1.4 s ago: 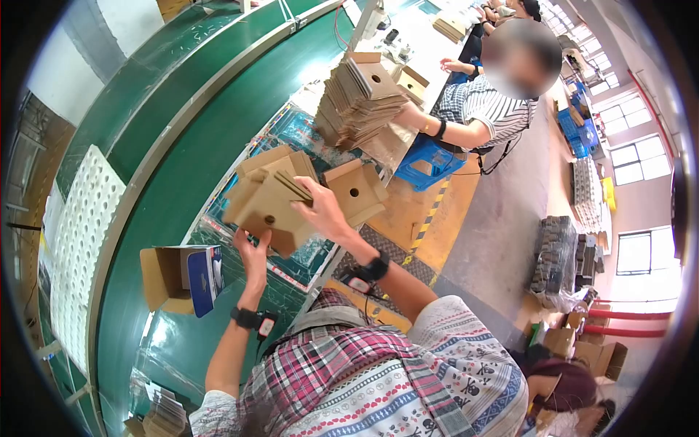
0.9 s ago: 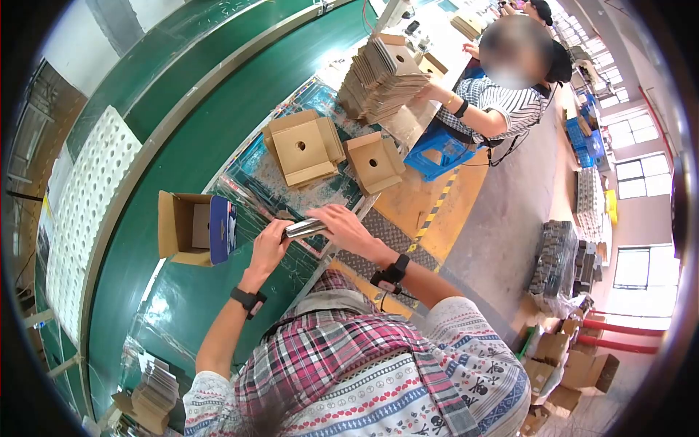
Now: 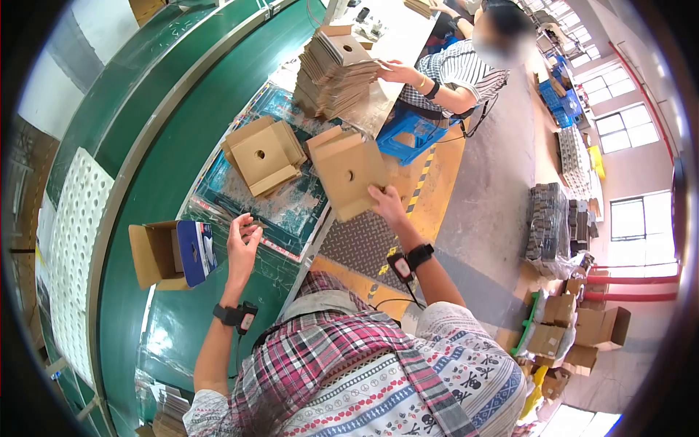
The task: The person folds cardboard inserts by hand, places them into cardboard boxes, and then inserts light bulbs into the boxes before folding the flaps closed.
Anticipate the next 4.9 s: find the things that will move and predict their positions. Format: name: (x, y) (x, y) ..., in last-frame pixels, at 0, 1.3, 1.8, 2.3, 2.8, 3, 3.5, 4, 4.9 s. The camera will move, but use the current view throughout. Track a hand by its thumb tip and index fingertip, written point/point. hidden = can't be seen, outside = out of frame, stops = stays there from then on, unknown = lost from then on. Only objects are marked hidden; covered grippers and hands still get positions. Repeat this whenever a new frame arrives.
bunch of cardboard inserts: (351, 176) (342, 156) (342, 156) (342, 156) hidden hidden hidden hidden hidden
bunch of cardboard inserts: (261, 155) (255, 157) (281, 217) (284, 241) (341, 155) stops
stack of folded cardboard inserts: (265, 162) (265, 162) (265, 162) (265, 162) (265, 162) (265, 162) (265, 162) (258, 161) (224, 153)
left hand: (259, 230)/(249, 216) (257, 186)/(237, 181) (268, 242)/(236, 210) (274, 254)/(275, 236) (262, 218)/(253, 207) (262, 216)/(255, 206) (250, 187)/(234, 185) (258, 183)/(251, 183) (249, 194)/(245, 190)
right hand: (369, 187)/(366, 186) (279, 153)/(287, 139) (309, 212)/(291, 204) (306, 238)/(291, 228) (365, 156)/(366, 149) (362, 155)/(368, 148) (324, 150)/(329, 134) (272, 150)/(282, 141) (237, 160)/(235, 126)

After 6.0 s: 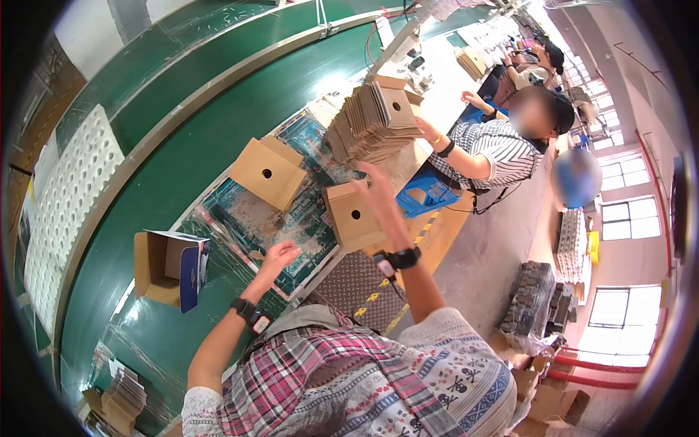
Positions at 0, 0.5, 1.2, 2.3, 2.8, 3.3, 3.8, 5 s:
stack of folded cardboard inserts: (356, 216) (355, 217) (327, 208) (259, 160) (260, 165) (268, 171) (265, 173) (254, 192)
left hand: (297, 250)/(295, 243) (346, 226)/(341, 224) (318, 235)/(314, 226) (254, 181)/(241, 174) (249, 170)/(203, 154) (251, 171)/(237, 153) (251, 172)/(218, 160) (146, 402)/(129, 394)
right hand: (352, 183)/(360, 167) (370, 215)/(372, 202) (348, 196)/(340, 179) (279, 141)/(284, 137) (291, 146)/(303, 124) (291, 184)/(296, 175) (297, 177)/(301, 175) (117, 369)/(113, 355)

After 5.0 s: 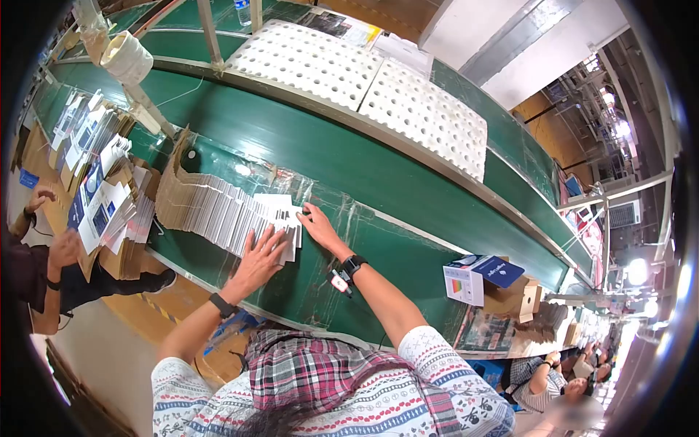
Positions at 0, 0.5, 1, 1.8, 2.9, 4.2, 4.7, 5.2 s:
bunch of cardboard inserts: (282, 226) (269, 229) (336, 235) (365, 278) (374, 319) (409, 340) (420, 346) (424, 318)
left hand: (278, 269)/(284, 243) (278, 266)/(283, 241) (336, 287)/(330, 245) (352, 280)/(354, 255) (373, 306)/(369, 300) (397, 313)/(388, 300) (412, 312)/(399, 305) (396, 297)/(393, 282)
right hand: (298, 215)/(306, 204) (288, 228)/(284, 226) (359, 246)/(360, 247) (389, 284)/(385, 278) (395, 294)/(383, 288) (414, 317)/(412, 305) (429, 321)/(426, 317) (448, 317)/(438, 301)

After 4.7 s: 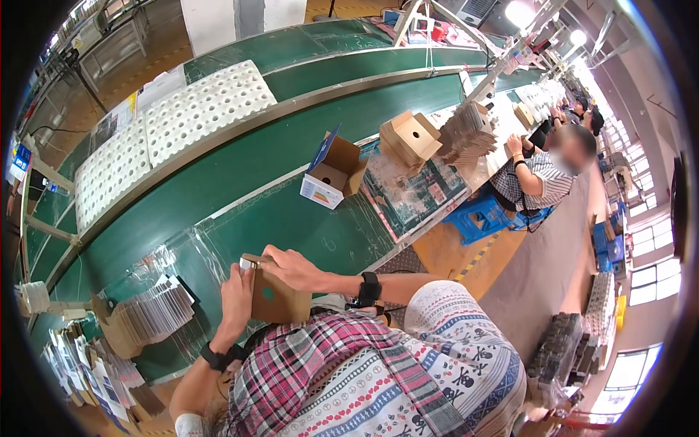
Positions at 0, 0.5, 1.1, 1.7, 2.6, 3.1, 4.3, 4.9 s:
bunch of cardboard inserts: (273, 293) (245, 270) (273, 246) (271, 277) (332, 265) (421, 139) (369, 146) (369, 146)
left hand: (248, 271)/(245, 272) (219, 274)/(215, 263) (247, 258)/(237, 244) (249, 272)/(249, 255) (241, 269)/(240, 263) (251, 278)/(252, 276) (194, 301)/(181, 299) (172, 300)/(162, 294)
right hand: (263, 265)/(268, 261) (279, 245)/(273, 238) (291, 216)/(274, 220) (278, 251)/(278, 236) (334, 248)/(329, 236) (432, 127)/(436, 122) (326, 238)/(313, 243) (313, 236)/(301, 242)

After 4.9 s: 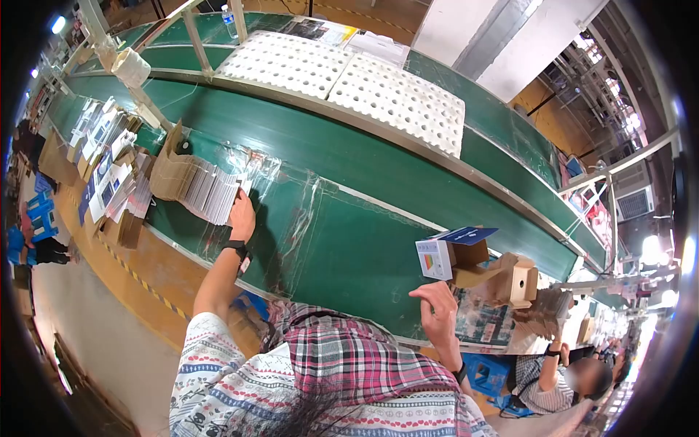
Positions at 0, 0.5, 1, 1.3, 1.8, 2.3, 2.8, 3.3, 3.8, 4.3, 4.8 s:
bunch of cardboard inserts: (241, 197) (329, 253) (341, 259) (340, 265) (331, 297) (324, 295) (280, 279) (279, 285) (285, 291) (279, 264) (290, 247)
left hand: (244, 205)/(241, 192) (308, 260)/(320, 243) (328, 263)/(330, 251) (331, 264)/(334, 253) (326, 285)/(332, 275) (310, 281)/(314, 272) (264, 263)/(272, 252) (262, 262)/(264, 263) (277, 280)/(271, 274) (256, 261)/(263, 252) (283, 262)/(279, 248)
right hand: (426, 298)/(417, 295) (351, 257)/(342, 243) (353, 260)/(346, 253) (353, 264)/(348, 255) (346, 277)/(339, 274) (337, 263)/(324, 267) (280, 263)/(280, 268) (277, 264)/(276, 261) (288, 271)/(286, 265) (321, 257)/(314, 247) (303, 240)/(303, 231)

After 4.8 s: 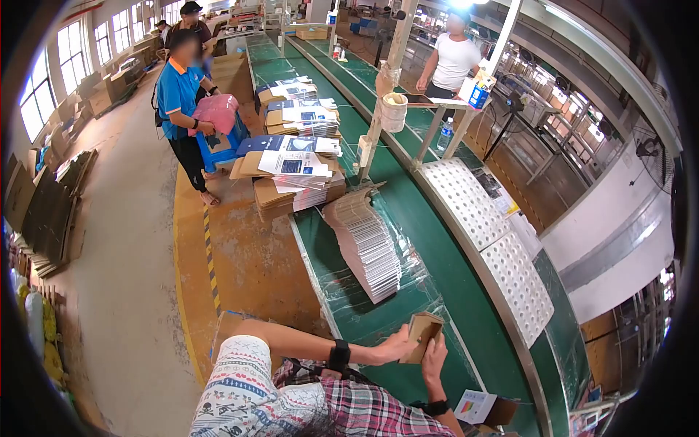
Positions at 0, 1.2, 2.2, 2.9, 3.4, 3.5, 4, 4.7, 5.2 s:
bunch of cardboard inserts: (421, 336) (385, 358) (380, 359) (418, 395) stops
bunch of cardboard inserts: hidden hidden hidden (386, 290) (386, 290) (386, 290) (389, 275) (428, 337) (413, 349)
left hand: (414, 342)/(411, 332) (381, 350)/(391, 350) (384, 346)/(379, 342) (380, 319)/(389, 300) (381, 313)/(392, 295) (380, 312)/(390, 292) (380, 287)/(389, 274) (417, 336)/(430, 323) (412, 344)/(421, 331)
right hand: (432, 338)/(433, 332) (401, 360)/(401, 348) (395, 352)/(400, 339) (435, 387)/(445, 376) (438, 381)/(438, 377) (438, 380)/(438, 376) (444, 381)/(442, 377) (438, 349)/(437, 341) (424, 351)/(423, 344)

